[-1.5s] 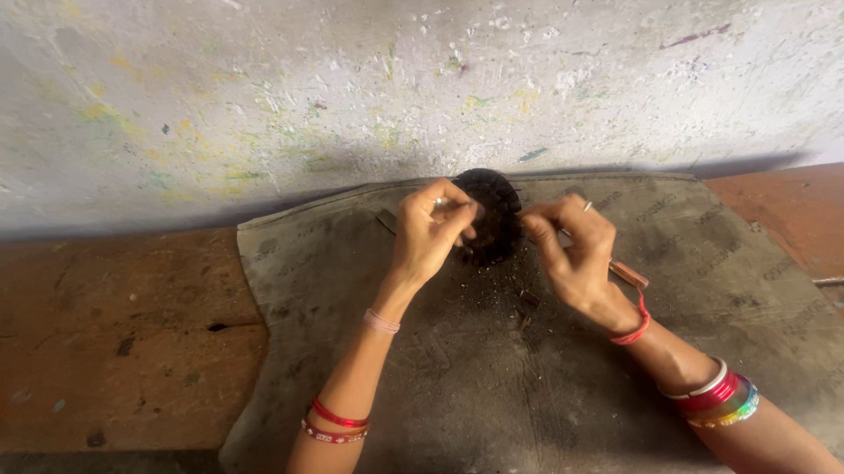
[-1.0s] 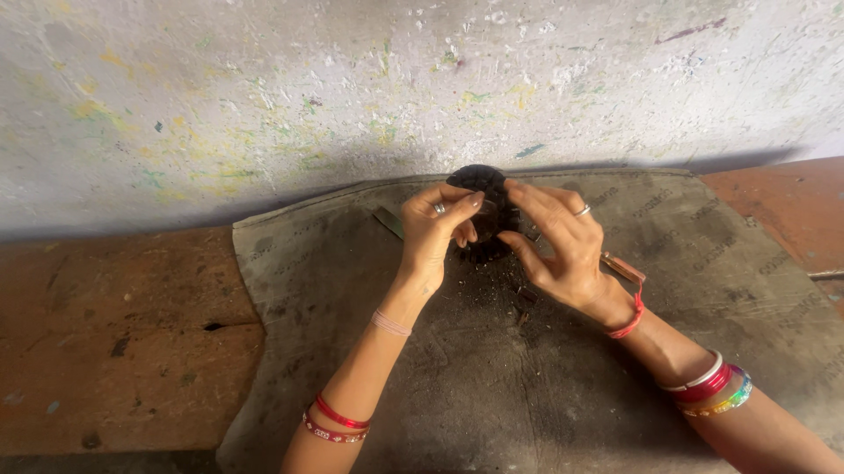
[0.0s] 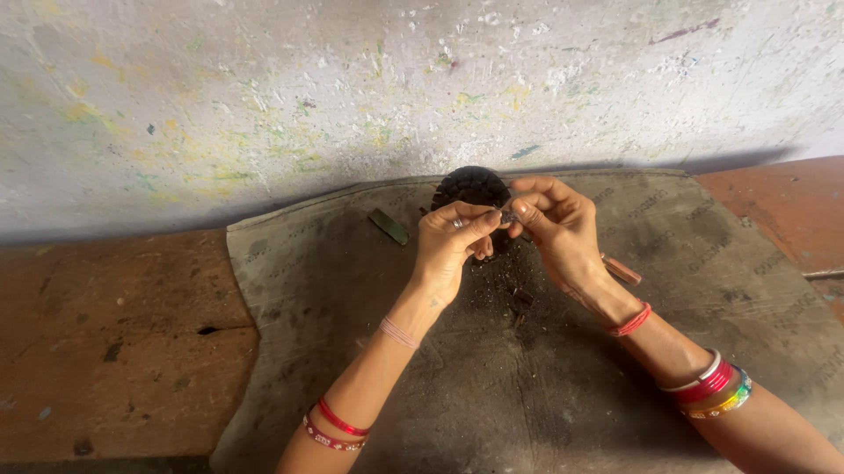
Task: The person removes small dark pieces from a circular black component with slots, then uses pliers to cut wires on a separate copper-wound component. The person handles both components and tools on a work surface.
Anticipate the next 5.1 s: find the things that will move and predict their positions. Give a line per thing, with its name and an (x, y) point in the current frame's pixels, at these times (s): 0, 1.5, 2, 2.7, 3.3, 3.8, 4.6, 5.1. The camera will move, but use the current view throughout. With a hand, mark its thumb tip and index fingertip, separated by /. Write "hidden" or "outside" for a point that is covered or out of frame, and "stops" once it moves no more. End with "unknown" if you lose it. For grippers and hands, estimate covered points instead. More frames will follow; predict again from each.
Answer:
small dark wad of thin wire: (506, 216) (511, 218) (500, 212) (496, 246) (497, 219) (530, 198) (581, 165) (617, 148)
left hand: (494, 218)/(492, 216) (502, 222)/(506, 218) (487, 211)/(490, 206) (488, 246)/(490, 244) (483, 220)/(487, 213) (486, 204)/(485, 181) (511, 232)/(473, 181) (506, 249)/(475, 191)
right hand: (518, 207)/(514, 184) (528, 210)/(545, 174) (505, 233)/(514, 187) (508, 236)/(517, 201) (508, 232)/(502, 200) (528, 199)/(526, 179) (575, 166)/(559, 169) (609, 147)/(596, 146)

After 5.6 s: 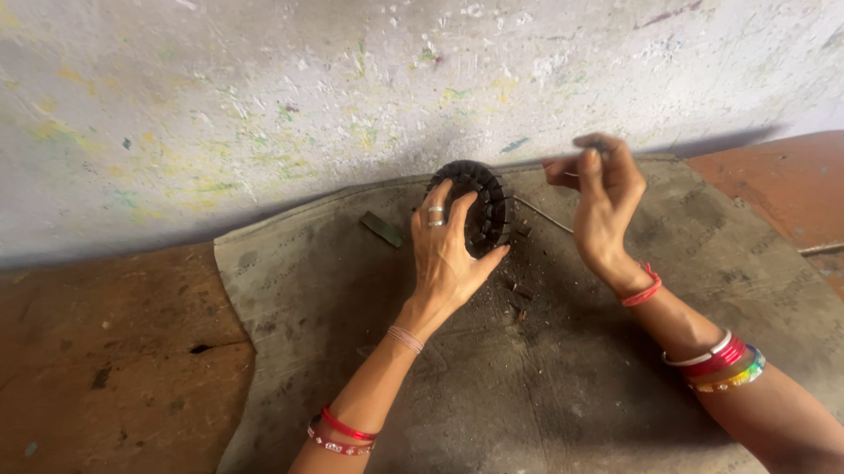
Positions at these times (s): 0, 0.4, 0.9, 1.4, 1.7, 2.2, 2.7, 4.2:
small dark wad of thin wire: (596, 145) (604, 147) (623, 141) (597, 150) (506, 210) (501, 209) (496, 208) hidden
left hand: (505, 251)/(470, 195) (507, 250)/(474, 192) (501, 232)/(467, 192) (502, 237)/(462, 183) (515, 236)/(488, 187) (500, 228)/(490, 191) (487, 215)/(484, 208) (470, 209)/(470, 217)
right hand: (588, 144)/(574, 137) (596, 153)/(582, 147) (618, 147)/(601, 138) (589, 155)/(573, 149) (512, 213)/(504, 187) (509, 232)/(494, 199) (510, 215)/(505, 197) (495, 256)/(494, 246)

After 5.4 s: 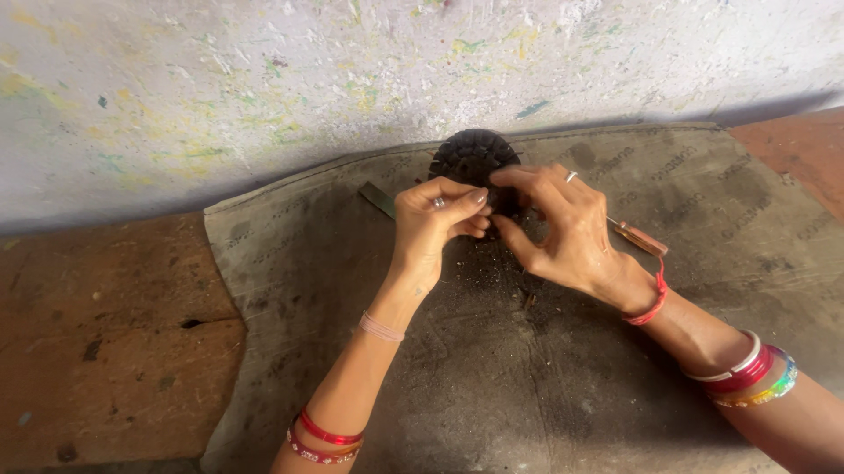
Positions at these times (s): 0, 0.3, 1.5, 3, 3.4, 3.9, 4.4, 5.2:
small dark wad of thin wire: (489, 201) (503, 191) (557, 152) (560, 143) (563, 137) (557, 145) (552, 153) hidden
left hand: (479, 197)/(480, 194) (487, 202)/(487, 185) (510, 226)/(481, 157) (507, 225)/(485, 165) stops
right hand: (508, 218)/(505, 178) (521, 177)/(520, 155) (565, 139)/(557, 129) (544, 145)/(547, 138) (553, 140)/(546, 146) (538, 178)/(539, 162) (543, 156)/(557, 157) (540, 171)/(537, 161)

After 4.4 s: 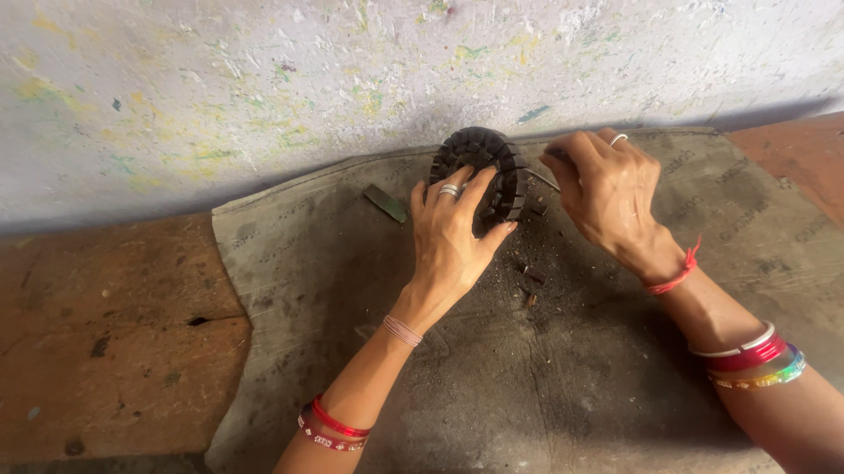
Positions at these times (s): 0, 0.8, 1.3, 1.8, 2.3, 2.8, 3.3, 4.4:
small dark wad of thin wire: (555, 154) hidden hidden hidden hidden hidden (577, 132) hidden
left hand: (511, 227)/(488, 168) (510, 228)/(489, 169) (511, 230)/(490, 170) (512, 232)/(490, 172) (516, 215)/(484, 144) (529, 242)/(498, 151) (529, 232)/(499, 161) (526, 234)/(498, 162)
right hand: (547, 156)/(561, 158) (544, 171)/(541, 162) (547, 166)/(537, 158) (546, 163)/(545, 148) (531, 183)/(537, 157) (541, 200)/(536, 184) (542, 161)/(537, 159) (521, 170)/(519, 190)

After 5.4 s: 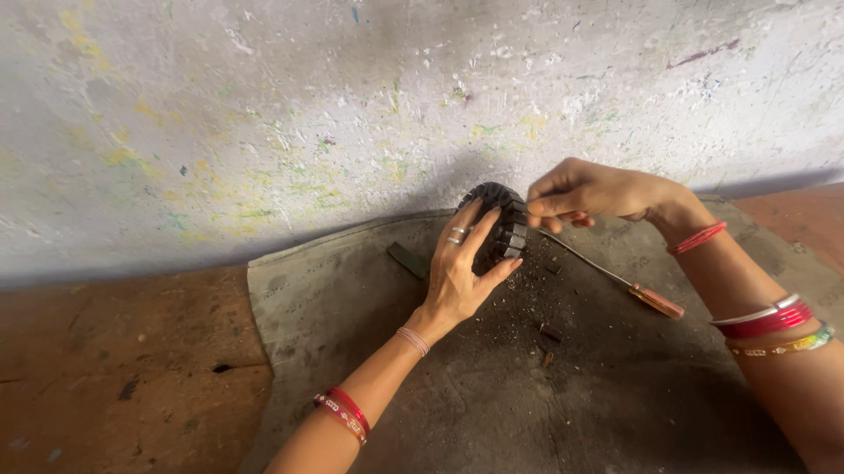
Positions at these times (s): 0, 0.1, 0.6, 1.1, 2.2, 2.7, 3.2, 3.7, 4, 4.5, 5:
small dark wad of thin wire: hidden hidden (567, 178) (569, 182) hidden hidden hidden hidden hidden (546, 197) hidden
right hand: (535, 212)/(544, 232) (544, 214)/(551, 232) (546, 202)/(533, 192) (546, 206)/(543, 206) (517, 189)/(520, 211) (526, 230)/(526, 229) (524, 198)/(527, 210) (509, 195)/(501, 206) (550, 191)/(547, 206) (532, 213)/(531, 214) (526, 198)/(535, 207)

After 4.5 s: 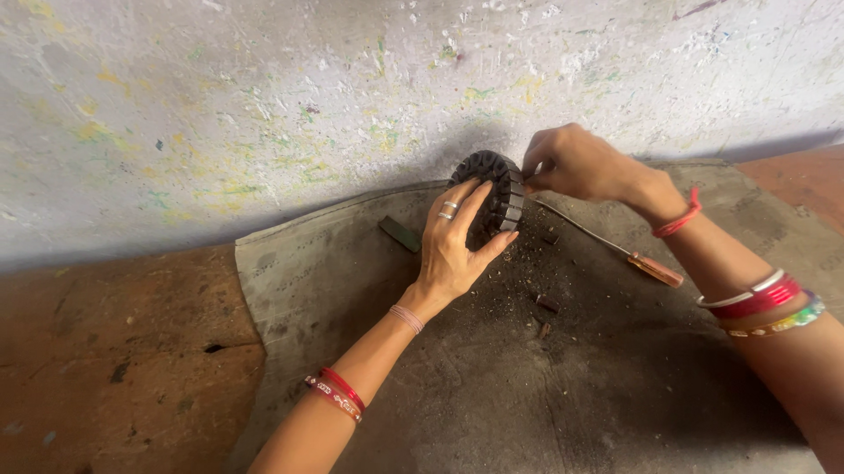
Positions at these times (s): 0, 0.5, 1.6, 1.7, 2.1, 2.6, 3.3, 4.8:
small dark wad of thin wire: (542, 166) hidden (535, 159) hidden hidden hidden hidden (542, 148)
right hand: (528, 183)/(526, 184) (521, 167)/(531, 177) (499, 184)/(488, 183) (510, 197)/(502, 209) (528, 170)/(533, 193) (537, 193)/(570, 188) (519, 162)/(567, 178) (509, 143)/(535, 169)

